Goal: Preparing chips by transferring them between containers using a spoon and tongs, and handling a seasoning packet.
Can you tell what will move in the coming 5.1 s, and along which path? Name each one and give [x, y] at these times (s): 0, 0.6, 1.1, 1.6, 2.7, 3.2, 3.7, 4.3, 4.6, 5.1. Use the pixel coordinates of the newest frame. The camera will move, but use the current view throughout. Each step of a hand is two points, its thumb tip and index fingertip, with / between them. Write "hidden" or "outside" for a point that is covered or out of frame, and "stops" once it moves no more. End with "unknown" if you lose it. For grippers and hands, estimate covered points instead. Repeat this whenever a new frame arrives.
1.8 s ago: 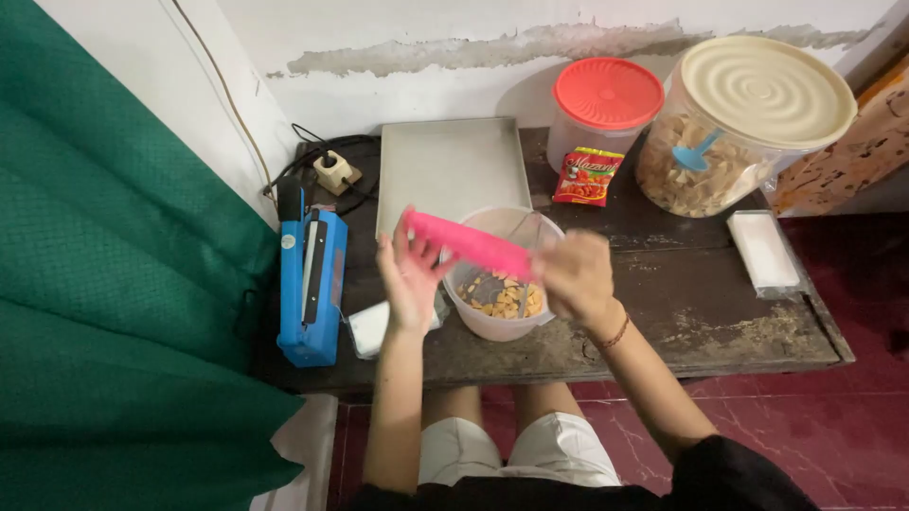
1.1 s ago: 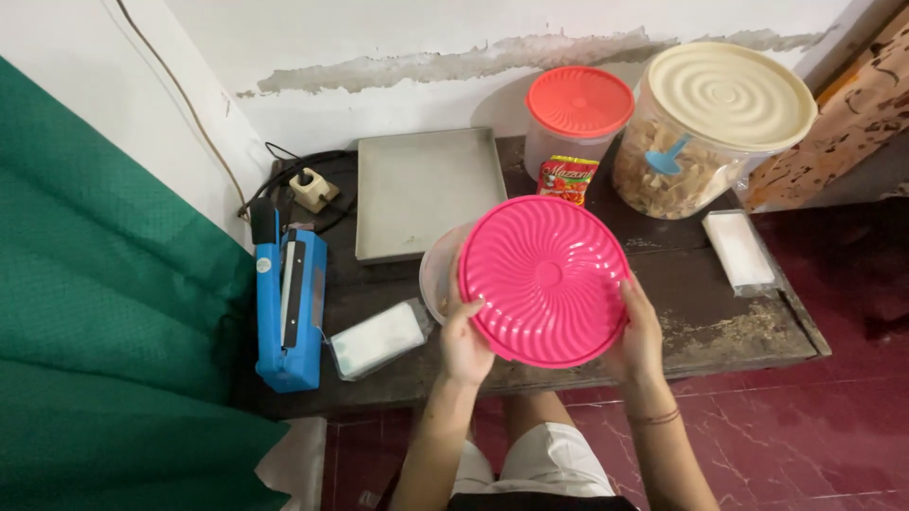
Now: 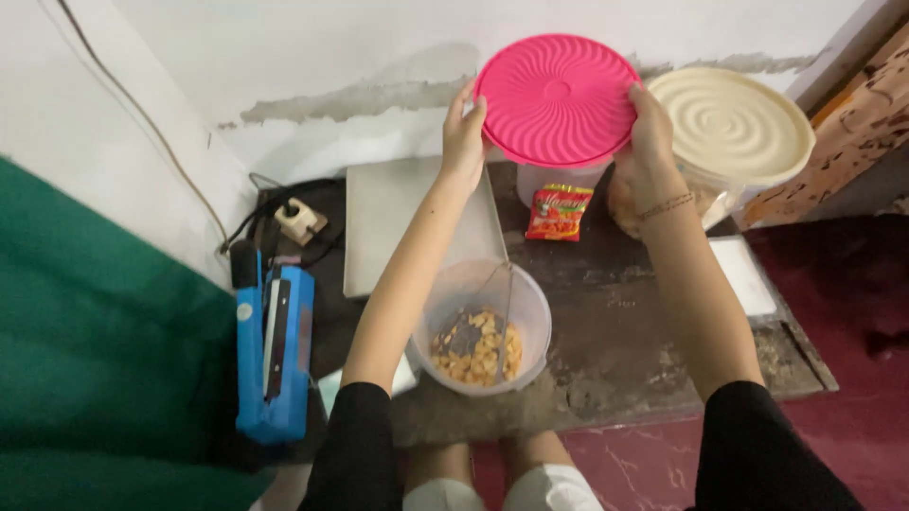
pink round ribbed lid: [558, 98] [563, 118] [572, 123] [549, 120] stops
large cream round lid: [726, 124] [726, 124] [726, 124] [726, 124] [698, 148] [674, 200] [636, 251] [616, 273] [620, 267] [610, 259]
large clear tub of chips: [696, 192] [696, 192] [696, 192] [696, 192] [665, 221] [644, 273] [613, 326] [599, 351] [595, 348] [584, 339]
left hand: [485, 95]/[478, 80] [519, 124]/[506, 118] [533, 137]/[523, 134] [606, 109]/[605, 122] [662, 184]/[625, 184] [644, 248]/[603, 243] [605, 311]/[563, 301] [583, 335]/[541, 327] [561, 345]/[532, 337] [542, 253]/[520, 224]
right hand: [628, 87]/[620, 90] [611, 119]/[635, 112] [601, 125]/[611, 127] [763, 153]/[807, 156] [737, 198]/[765, 189] [723, 254]/[753, 240] [695, 310]/[737, 292] [677, 332]/[719, 314] [680, 322]/[712, 323] [679, 243]/[694, 228]

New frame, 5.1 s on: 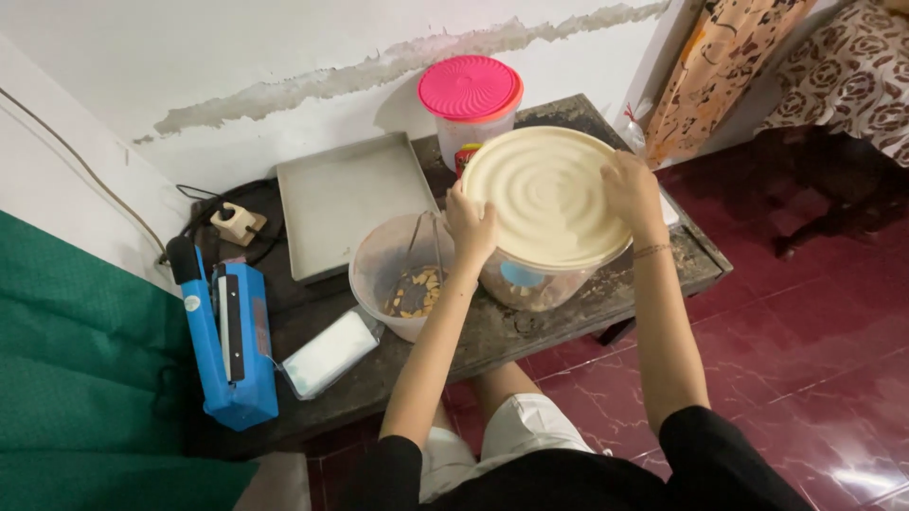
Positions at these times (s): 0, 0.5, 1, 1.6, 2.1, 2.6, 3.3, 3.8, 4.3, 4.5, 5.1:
large cream round lid: [547, 194] [526, 208] [524, 213] [531, 217] [529, 224] [536, 206] [520, 216] [523, 211] [512, 134] [539, 79] [596, 121]
large clear tub of chips: [540, 273] [518, 284] [513, 287] [520, 274] [519, 270] [526, 258] [513, 262] [515, 264] [521, 228] stops
left hand: [487, 203]/[462, 180] [453, 211]/[439, 185] [445, 213]/[432, 191] [450, 213]/[441, 185] [561, 300]/[566, 287] [507, 257]/[498, 231] [530, 284]/[455, 277] [529, 278]/[456, 271] [526, 281]/[457, 272] stops
right hand: [601, 168]/[612, 154] [580, 197]/[596, 176] [589, 194]/[607, 169] [584, 189]/[587, 179] [652, 221]/[605, 209] [602, 257]/[616, 260] [572, 282]/[523, 250] [563, 285]/[520, 248] [558, 147]/[551, 138] [588, 42]/[576, 60] [636, 52]/[654, 83]

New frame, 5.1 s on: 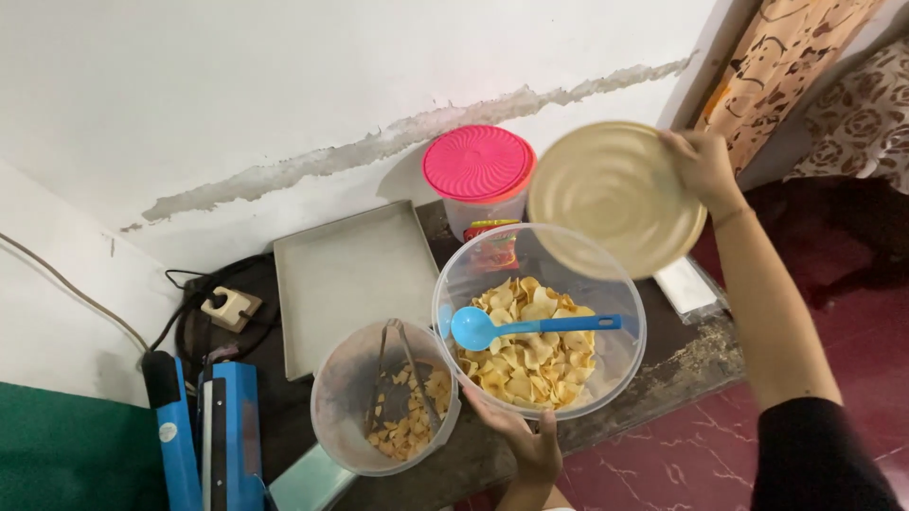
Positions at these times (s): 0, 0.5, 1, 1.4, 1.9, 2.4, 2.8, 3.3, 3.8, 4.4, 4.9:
large cream round lid: [616, 199] [619, 274] stops
blue plastic spoon: [530, 326] [530, 326] [530, 326] [523, 328] [564, 256] [533, 299] [539, 298] [546, 310] [539, 307] [540, 311] [542, 318]
left hand: [546, 410]/[465, 391] [540, 407]/[463, 394] [480, 316]/[465, 286] [501, 303]/[466, 287] [501, 308]/[467, 292] [484, 305]/[467, 282] [361, 391]/[359, 366] [335, 429]/[282, 433] [342, 436]/[309, 422] stops
right hand: [660, 131]/[684, 166] [673, 231]/[670, 244] [567, 262]/[547, 251] [530, 329]/[540, 332] [586, 274]/[575, 262] [551, 314]/[544, 304] [559, 303]/[552, 306] [547, 314]/[566, 323] [550, 299]/[543, 306] [497, 383]/[523, 326] [510, 399]/[507, 331]

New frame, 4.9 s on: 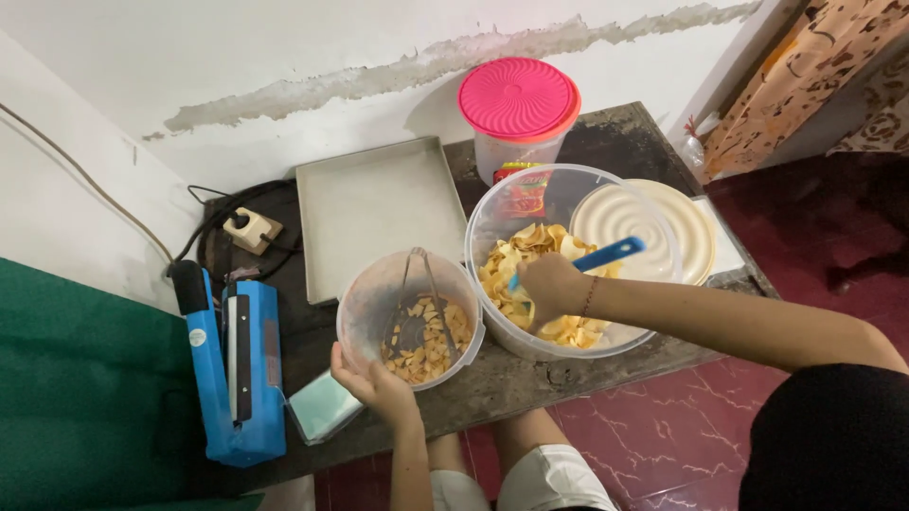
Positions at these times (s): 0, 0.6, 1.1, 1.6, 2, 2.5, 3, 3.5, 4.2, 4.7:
blue plastic spoon: [574, 265] [587, 269] [598, 255] [581, 234] [468, 299] [608, 238] [594, 239] stops
left hand: [371, 365]/[336, 346] [390, 367]/[347, 340] [389, 374]/[340, 344] [389, 376]/[338, 346] [397, 375]/[343, 343] [390, 375]/[340, 347] [389, 369]/[330, 351] [388, 368]/[329, 347] [381, 369]/[327, 359] [584, 372]/[543, 327]
right hand: [529, 343]/[533, 278] [516, 331]/[520, 284] [512, 315]/[523, 252] [448, 307]/[473, 235] [413, 331]/[408, 266] [553, 208]/[553, 195] [562, 226]/[565, 222] [554, 237]/[563, 248] [571, 251]/[574, 248] [575, 263]/[576, 254]

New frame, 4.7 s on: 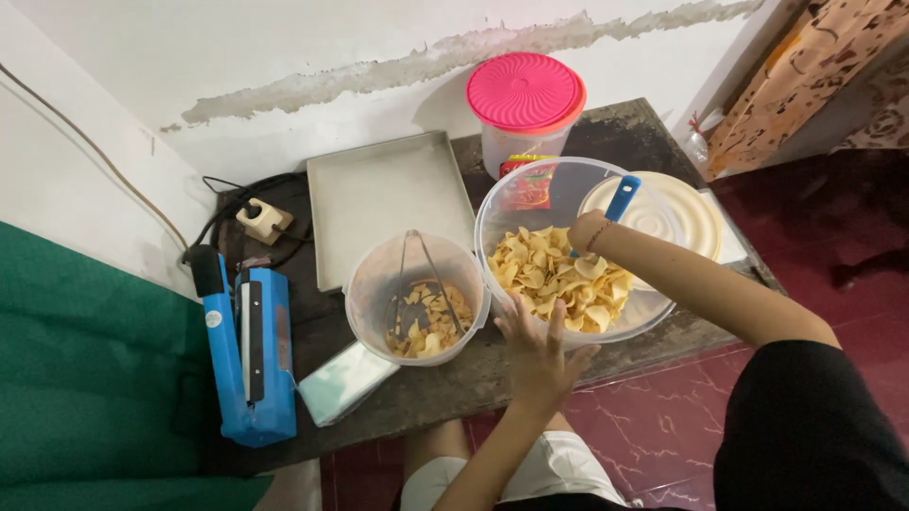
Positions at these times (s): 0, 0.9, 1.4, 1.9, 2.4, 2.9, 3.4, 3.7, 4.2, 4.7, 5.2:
blue plastic spoon: [602, 221] [637, 237] [613, 241] [602, 244] [648, 179] [484, 202] [472, 253] [610, 211] [581, 229] [584, 234] [592, 231]
left hand: [598, 348]/[559, 303] [582, 344]/[558, 316] [582, 347]/[557, 314] [585, 347]/[557, 310] [583, 348]/[559, 307] stops
right hand: [585, 252]/[586, 243] [561, 269]/[583, 279] [541, 309]/[569, 289] [550, 316]/[567, 291] [560, 259]/[586, 243] [417, 282]/[435, 260] [398, 303]/[416, 239] [535, 213]/[534, 192] [540, 220]/[543, 215] [545, 243]/[546, 249] [551, 251]/[553, 255]

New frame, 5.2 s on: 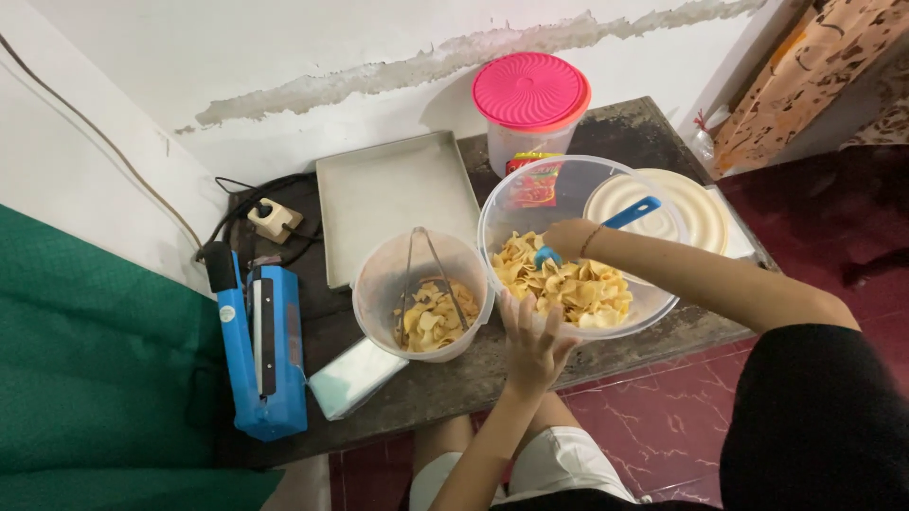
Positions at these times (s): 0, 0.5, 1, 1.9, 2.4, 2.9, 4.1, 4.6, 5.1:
blue plastic spoon: [594, 230] [592, 231] [610, 223] [585, 228] [603, 241] [590, 244] [589, 252] [596, 244] [641, 182]
right hand: [553, 250]/[556, 254] [562, 245]/[563, 247] [582, 245]/[577, 234] [558, 257]/[554, 257] [569, 261]/[579, 265] [547, 280]/[544, 277] [528, 295]/[534, 285] [554, 310]/[568, 288] [570, 265]/[598, 241]

